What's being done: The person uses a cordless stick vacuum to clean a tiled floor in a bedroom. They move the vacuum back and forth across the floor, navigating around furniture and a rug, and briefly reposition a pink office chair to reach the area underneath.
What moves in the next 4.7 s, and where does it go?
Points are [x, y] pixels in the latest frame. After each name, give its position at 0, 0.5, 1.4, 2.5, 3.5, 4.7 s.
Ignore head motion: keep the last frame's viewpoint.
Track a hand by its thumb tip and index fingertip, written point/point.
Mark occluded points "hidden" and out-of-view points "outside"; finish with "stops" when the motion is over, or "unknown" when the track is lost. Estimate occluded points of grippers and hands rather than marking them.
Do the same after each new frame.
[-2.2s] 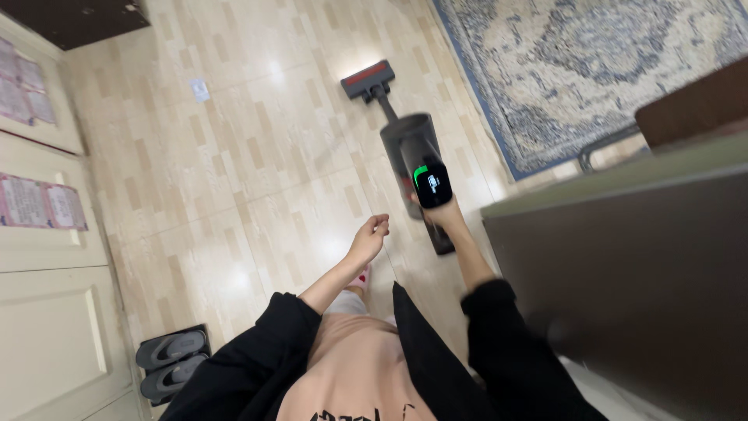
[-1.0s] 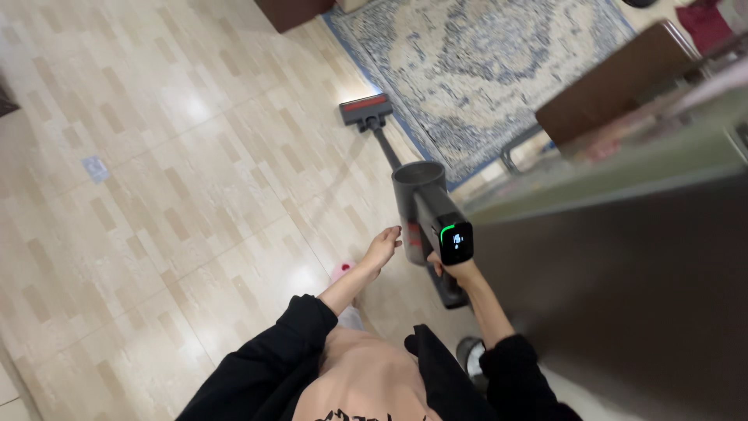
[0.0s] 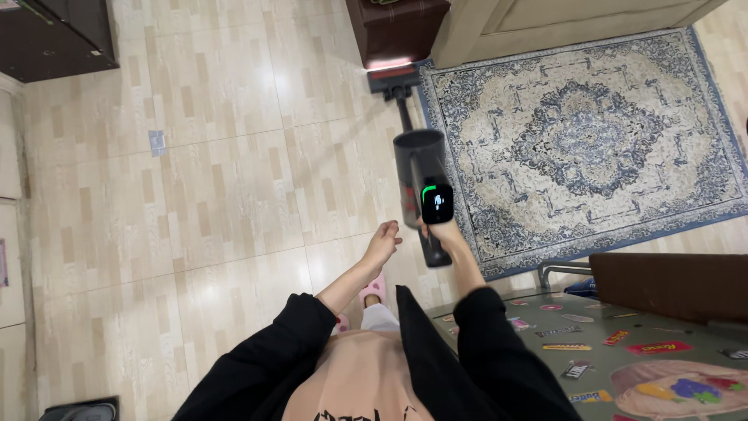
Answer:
cordless stick vacuum: [421, 158] [414, 195] [343, 39] outside outside [237, 21]
left hand: [394, 225]/[396, 223] [392, 215]/[398, 215] [321, 79]/[325, 77] [355, 36]/[363, 39] outside [244, 60]/[263, 67]
right hand: [420, 219]/[422, 221] [448, 254]/[446, 204] [344, 95]/[355, 103] [378, 36]/[383, 34] outside [275, 70]/[281, 71]

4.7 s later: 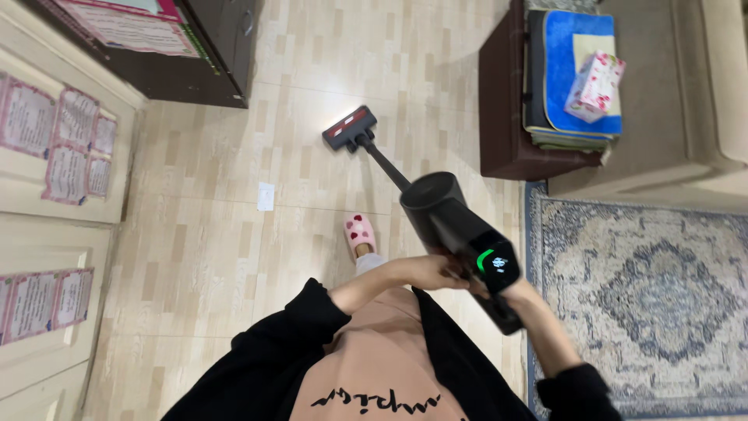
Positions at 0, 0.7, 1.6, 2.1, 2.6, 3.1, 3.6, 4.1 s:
cordless stick vacuum: [437, 208] [354, 39] [433, 205] [370, 178] [321, 142] [318, 141] [376, 171] [352, 81]
left hand: [465, 288]/[465, 277] [375, 138]/[362, 133] [412, 252]/[411, 242] [380, 228]/[392, 222] [333, 205]/[334, 195] [321, 195]/[326, 183] [380, 190]/[379, 180] [353, 102]/[368, 114]
right hand: [470, 277]/[476, 279] [352, 88]/[358, 92] [473, 268]/[478, 270] [397, 240]/[398, 224] [352, 184]/[344, 140] [352, 184]/[338, 141] [372, 221]/[377, 227] [373, 141]/[375, 142]

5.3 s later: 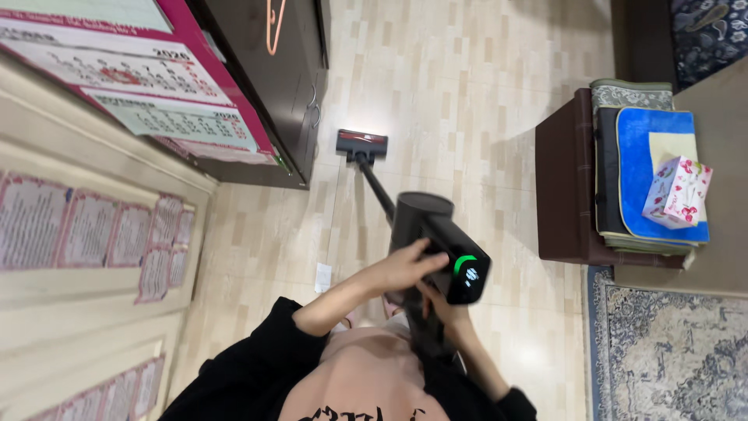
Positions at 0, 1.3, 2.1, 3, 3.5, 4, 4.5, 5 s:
cordless stick vacuum: [423, 225] [400, 115] [422, 179] [417, 116] [407, 112] [407, 114] [430, 117] [463, 110]
left hand: [445, 254]/[430, 239] [391, 140]/[401, 152] [435, 202]/[429, 191] [415, 137]/[414, 146] [401, 140]/[401, 146] [397, 146]/[398, 151] [439, 133]/[437, 142] [475, 132]/[468, 140]
right hand: [420, 282]/[423, 292] [423, 154]/[408, 124] [406, 235]/[404, 244] [434, 158]/[425, 125] [427, 149]/[414, 119] [425, 150]/[412, 118] [457, 170]/[449, 123] [456, 160]/[452, 173]

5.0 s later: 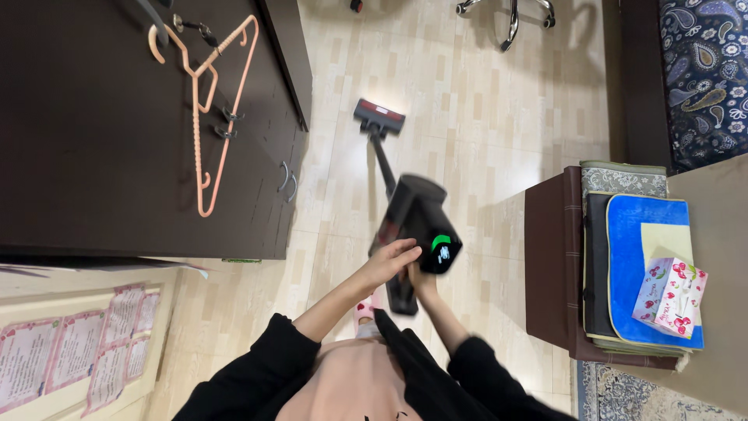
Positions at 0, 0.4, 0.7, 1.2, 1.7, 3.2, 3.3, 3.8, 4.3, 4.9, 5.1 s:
cordless stick vacuum: [415, 206] [422, 145] [429, 222] outside [451, 353] outside outside [422, 376] [443, 392] outside outside
left hand: [417, 251]/[415, 245] [403, 249]/[403, 245] [393, 281]/[395, 272] outside/[371, 413] [420, 361]/[423, 325] [304, 420]/outside [313, 416]/outside [372, 385]/[378, 373] [381, 388]/[386, 382] outside outside
right hand: [407, 252]/[404, 264] [412, 191]/[420, 203] [415, 274]/[422, 293] outside [405, 379]/[398, 392] outside outside [371, 381]/[370, 377] [394, 381]/[385, 384] outside outside

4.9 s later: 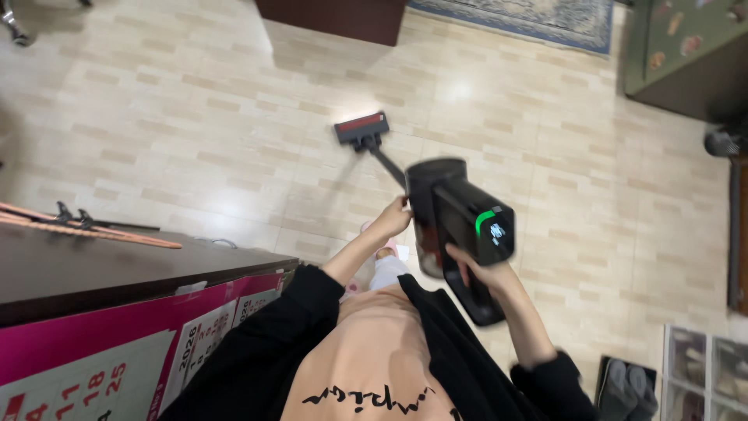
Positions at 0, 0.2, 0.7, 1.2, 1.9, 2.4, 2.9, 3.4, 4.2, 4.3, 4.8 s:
cordless stick vacuum: [438, 193] [460, 230] [439, 159] [403, 82] [425, 86] [332, 44] outside outside outside outside outside
left hand: [412, 211]/[412, 201] [424, 239]/[431, 241] [418, 187]/[413, 175] [381, 145]/[379, 140] [439, 127]/[441, 129] [350, 80]/[353, 71] outside outside outside outside outside
right hand: [447, 246]/[462, 265] [474, 297]/[485, 314] [428, 209]/[434, 219] [388, 135]/[393, 139] [466, 124]/[459, 119] [366, 85]/[364, 79] [260, 42]/[260, 45] outside outside outside outside

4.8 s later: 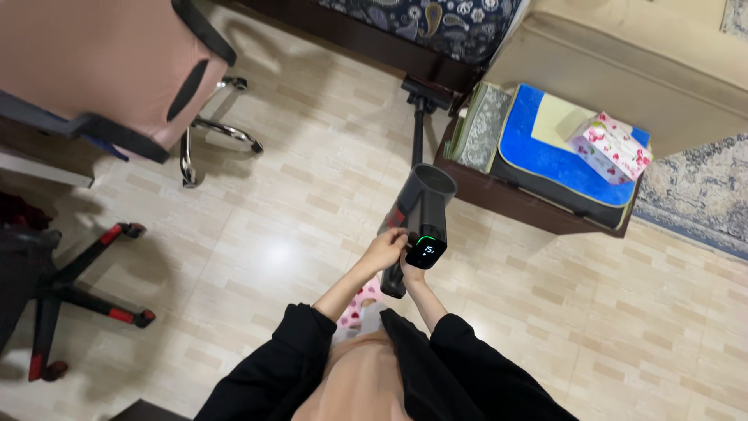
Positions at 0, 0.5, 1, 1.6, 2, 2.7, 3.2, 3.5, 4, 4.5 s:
cordless stick vacuum: [427, 194] [414, 183] [399, 234] [396, 217] [392, 185] [424, 217] [427, 236] [420, 224] [392, 158] [377, 121]
left hand: [404, 234]/[405, 230] [376, 240]/[380, 235] [363, 243]/[367, 238] [364, 250]/[364, 245] [354, 251]/[352, 241] [381, 250]/[379, 231] [388, 271]/[378, 251] [387, 274]/[375, 257] [377, 239]/[380, 233] [369, 222]/[371, 216]
right hand: [401, 237]/[400, 242] [389, 221]/[390, 233] [382, 296]/[387, 314] [370, 265]/[372, 279] [367, 223]/[371, 234] [425, 241]/[417, 252] [421, 264]/[421, 271] [412, 292]/[415, 304] [402, 211]/[404, 214] [381, 181]/[383, 180]

